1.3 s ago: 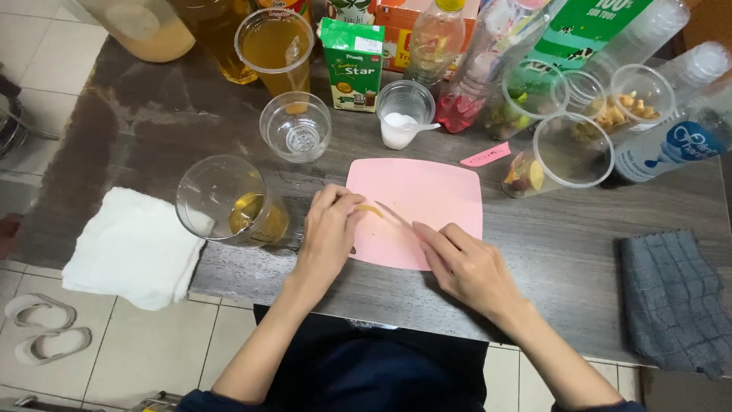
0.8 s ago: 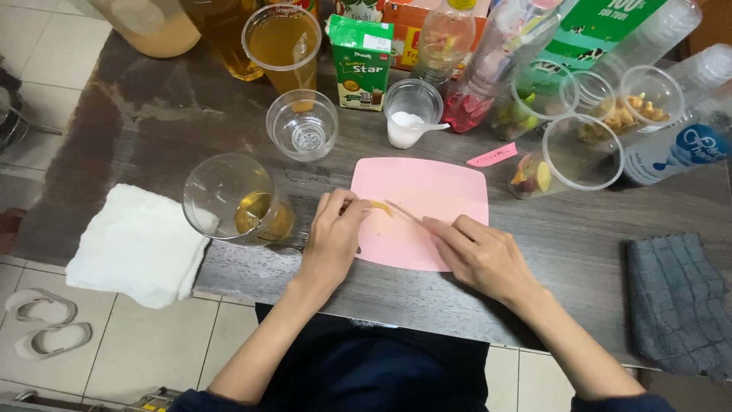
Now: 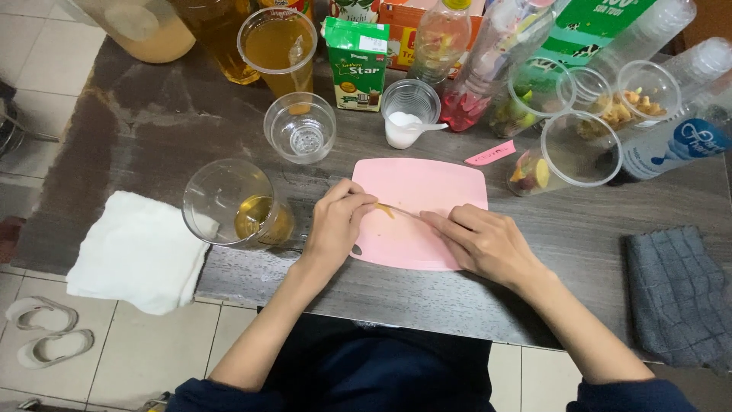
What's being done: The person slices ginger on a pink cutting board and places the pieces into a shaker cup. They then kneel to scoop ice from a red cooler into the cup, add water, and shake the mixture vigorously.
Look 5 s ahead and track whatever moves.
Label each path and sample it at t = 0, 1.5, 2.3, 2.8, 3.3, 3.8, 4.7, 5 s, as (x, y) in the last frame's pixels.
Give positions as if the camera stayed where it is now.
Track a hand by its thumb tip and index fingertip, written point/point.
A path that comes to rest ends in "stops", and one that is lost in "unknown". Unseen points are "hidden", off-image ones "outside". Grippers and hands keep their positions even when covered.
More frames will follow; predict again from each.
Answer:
pink-handled paring knife: (419, 221) (419, 239) (397, 239) (394, 235) (394, 235) (396, 239) (432, 231) (426, 235)
narrow ginger slice: (382, 209) (371, 209) (370, 218) stops
left hand: (370, 203)/(376, 203) (374, 220)/(371, 207) (372, 235)/(366, 216) (374, 229)/(369, 215) (375, 229)/(369, 208) (372, 229)/(369, 197) (375, 233)/(364, 201) (378, 232)/(366, 210)
right hand: (441, 227)/(427, 220) (437, 257)/(423, 241) (413, 259)/(402, 239) (411, 253)/(397, 240) (409, 257)/(396, 239) (435, 284)/(403, 239) (446, 256)/(434, 233) (437, 256)/(425, 231)

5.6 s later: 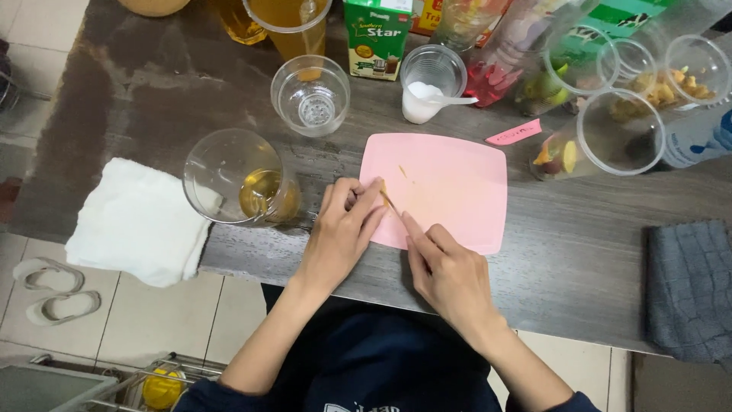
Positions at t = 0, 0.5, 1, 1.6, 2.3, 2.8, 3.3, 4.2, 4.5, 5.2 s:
pink-handled paring knife: (403, 217) (406, 223) (405, 224) (416, 227) (403, 226) (398, 220) (402, 225) (403, 214) (399, 214) (395, 211)
right hand: (414, 241)/(401, 220) (418, 251)/(410, 221) (419, 257)/(409, 222) (431, 252)/(418, 221) (418, 254)/(403, 223) (417, 253)/(401, 219) (419, 262)/(407, 224) (425, 240)/(403, 212) (417, 237)/(397, 212) (417, 239)/(396, 209)

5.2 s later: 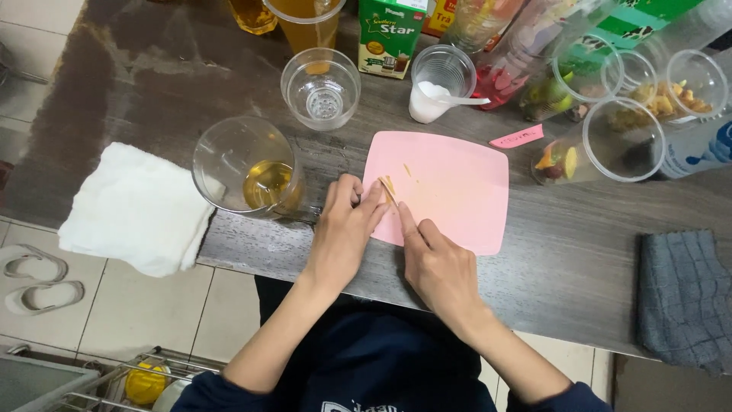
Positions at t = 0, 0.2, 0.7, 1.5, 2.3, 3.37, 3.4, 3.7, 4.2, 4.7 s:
pink-handled paring knife: (398, 208) (396, 205) (404, 214) (403, 210) (422, 212) (405, 227) (404, 227) (399, 225) (399, 231) (431, 213)
left hand: (386, 207)/(381, 188) (388, 208)/(382, 189) (389, 204)/(380, 191) (386, 211)/(385, 198) (380, 213)/(376, 196) (377, 210)/(377, 204) (379, 213)/(377, 206) (379, 217)/(379, 198) (382, 231)/(377, 201) (388, 228)/(380, 207)
right hand: (418, 237)/(399, 206) (413, 234)/(397, 201) (423, 251)/(407, 212) (423, 240)/(406, 206) (433, 235)/(420, 209) (415, 250)/(404, 222) (414, 251)/(402, 224) (406, 254)/(400, 218) (415, 272)/(404, 229) (441, 238)/(432, 223)

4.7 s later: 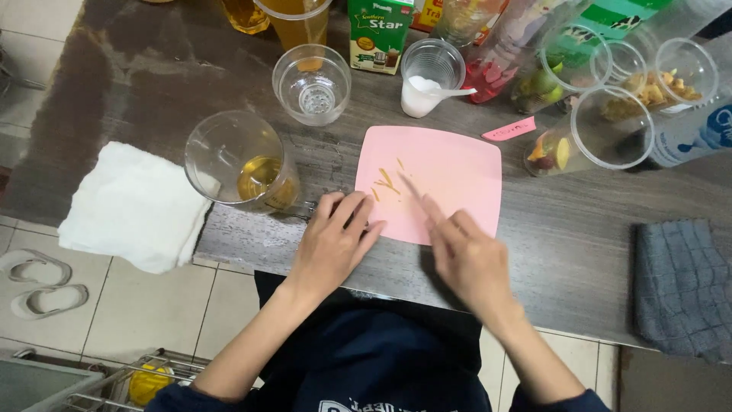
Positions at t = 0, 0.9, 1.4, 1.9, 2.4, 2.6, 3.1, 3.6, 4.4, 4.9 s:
pink-handled paring knife: (423, 205) (424, 191) (431, 191) (446, 180) stops
clear shaker cup with amber liquid: (242, 164) (242, 164) (242, 164) (242, 164) (282, 211) (286, 212) (287, 208) (292, 208) (306, 212) (308, 212)
long metal spoon: (271, 188) (271, 188) (271, 188) (271, 188) (302, 208) (303, 220) (306, 215) (321, 207) (357, 227) (370, 275)
left hand: (381, 221)/(373, 200) (393, 209)/(382, 192) (387, 202)/(383, 190) (293, 210)/(164, 173) (314, 226)/(253, 170) (314, 224)/(256, 171) (317, 225)/(254, 166) (320, 229)/(259, 167) (327, 229)/(274, 171) (326, 237)/(276, 169)
right hand: (434, 230)/(425, 215) (432, 205)/(426, 203) (434, 209)/(429, 195) (321, 233)/(329, 154) (305, 215)/(299, 206) (300, 234)/(283, 222) (314, 220)/(293, 227) (359, 247)/(341, 246) (428, 262)/(405, 271) (448, 301)/(420, 312)

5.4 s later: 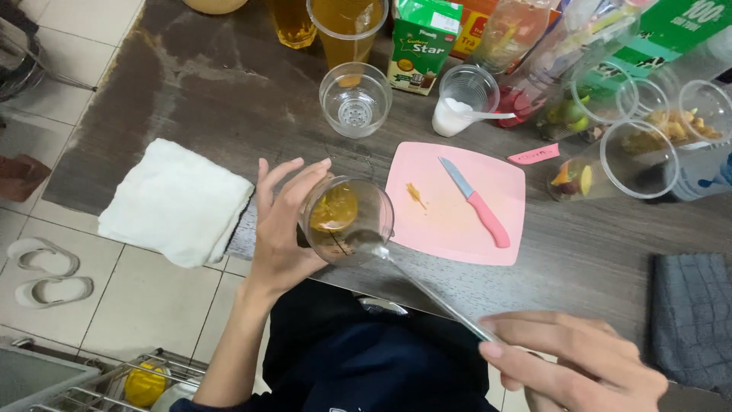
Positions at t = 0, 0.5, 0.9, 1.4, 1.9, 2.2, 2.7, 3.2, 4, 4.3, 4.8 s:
clear shaker cup with amber liquid: (345, 217) (349, 207) (342, 194) (306, 152) stops
long metal spoon: (435, 295) (434, 260) (391, 192) (328, 117) stops
clear plastic cup of ginger slices: (686, 121) (686, 121) (686, 121) (686, 121) (677, 124) (714, 105) (626, 152) (445, 233) (444, 229) (443, 228) (558, 252)
broad ginger slice: hidden hidden hidden hidden hidden hidden hidden hidden hidden (494, 215) (577, 241)
left hand: (362, 243)/(323, 175) (374, 242)/(332, 167) (378, 223)/(332, 160) (342, 209)/(255, 122) (177, 221)/(193, 254) (224, 267)/(226, 254) (463, 289)/(444, 242) (440, 245)/(421, 195) (428, 245)/(414, 197) (440, 251)/(417, 196) (552, 291)/(559, 225)
right hand: (513, 360)/(487, 346) (522, 286)/(500, 276) (432, 236)/(433, 188) outside (707, 129)/(695, 121) outside (672, 224)/(639, 221) (492, 253)/(506, 242) (464, 247)/(470, 232) (517, 220)/(521, 208) (626, 258)/(609, 256)

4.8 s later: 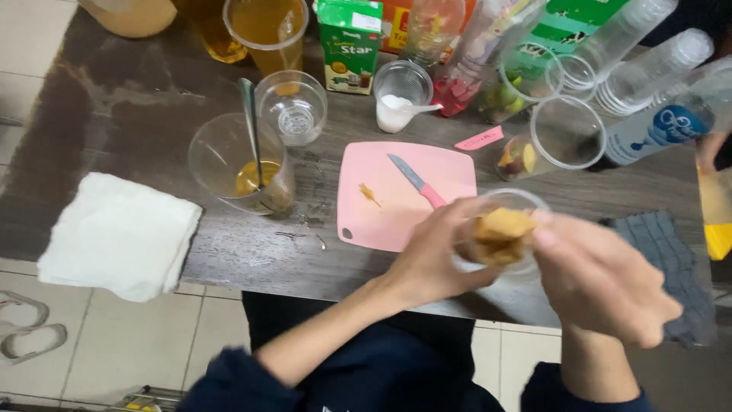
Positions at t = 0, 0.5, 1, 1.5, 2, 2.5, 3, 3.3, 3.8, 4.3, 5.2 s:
pink-handled paring knife: (426, 191) (426, 191) (426, 191) (431, 193) (432, 207) (419, 219) (417, 216) (437, 232) (421, 218) (419, 220) (439, 232)
clear plastic cup of ginger slices: (503, 233) (581, 197) (578, 203) stops
broad ginger slice: (507, 222) (544, 189) (395, 210) stops
left hand: (501, 272)/(501, 207) (564, 212)/(573, 175) (379, 257)/(373, 252) (409, 248)/(402, 218) (408, 252)/(400, 214) (411, 252)/(400, 214) (407, 255)/(397, 213) (407, 252)/(399, 211) (407, 250)/(399, 212) (402, 245)/(397, 212) (389, 240)/(398, 212)
right hand: (550, 233)/(536, 233) (554, 197)/(562, 198) (408, 216)/(410, 215) (434, 202)/(440, 195) (441, 234)/(431, 212) (430, 230)/(422, 219) (434, 229)/(419, 215) (461, 250)/(442, 235) (436, 231)/(421, 217) (437, 231)/(420, 218) (461, 249)/(440, 234)

